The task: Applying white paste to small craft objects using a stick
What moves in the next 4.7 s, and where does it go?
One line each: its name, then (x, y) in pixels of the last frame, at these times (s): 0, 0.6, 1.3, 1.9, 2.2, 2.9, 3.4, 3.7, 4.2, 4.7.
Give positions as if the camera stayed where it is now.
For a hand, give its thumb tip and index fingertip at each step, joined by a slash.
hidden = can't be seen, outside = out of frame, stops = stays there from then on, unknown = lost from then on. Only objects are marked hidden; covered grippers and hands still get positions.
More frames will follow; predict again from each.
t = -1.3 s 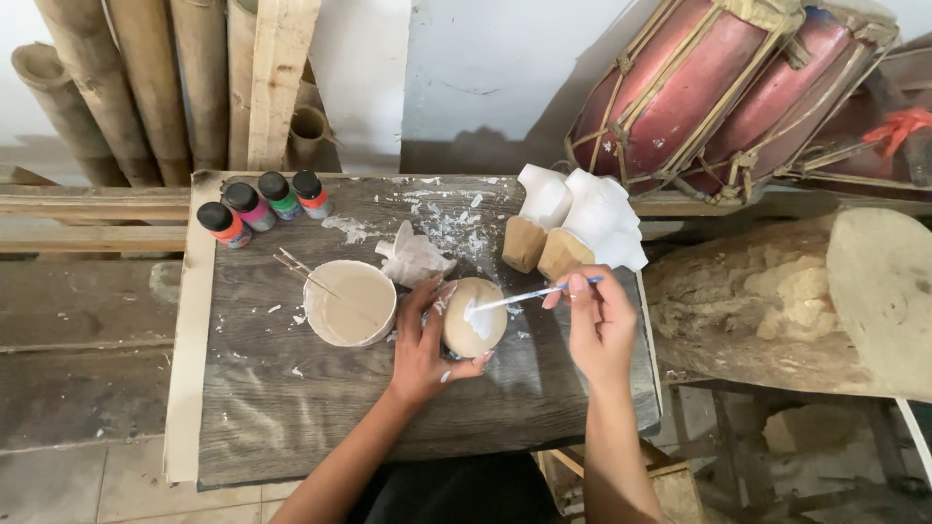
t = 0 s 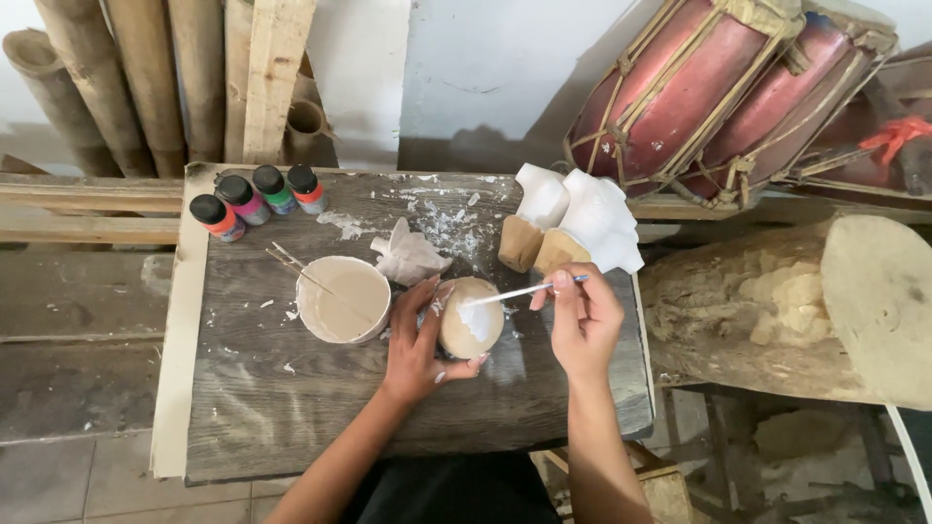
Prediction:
thin white and blue paintbrush: (526, 291) (527, 296) (540, 307) (521, 312) (523, 300) (504, 304) (520, 315) (519, 317) (551, 271) (529, 284)
right hand: (564, 274)/(546, 283) (565, 277)/(548, 292) (590, 295)/(570, 302) (553, 298)/(538, 308) (558, 288)/(542, 300) (530, 280)/(518, 298) (546, 296)/(533, 310) (545, 300)/(533, 312) (590, 261)/(574, 263) (557, 279)/(548, 278)

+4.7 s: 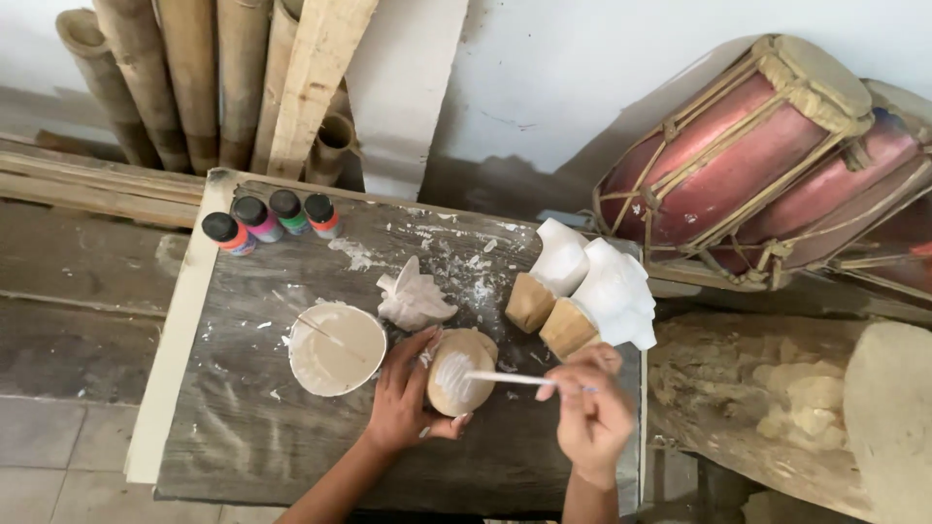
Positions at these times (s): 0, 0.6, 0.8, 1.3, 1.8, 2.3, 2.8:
thin white and blue paintbrush: (530, 380) (535, 396) (528, 409) (529, 423) (529, 432) (533, 414) (549, 399)
right hand: (560, 379)/(551, 379) (575, 405)/(557, 405) (566, 416)/(546, 413) (575, 426)/(555, 428) (577, 436)/(560, 436) (582, 409)/(566, 413) (599, 410)/(579, 407)

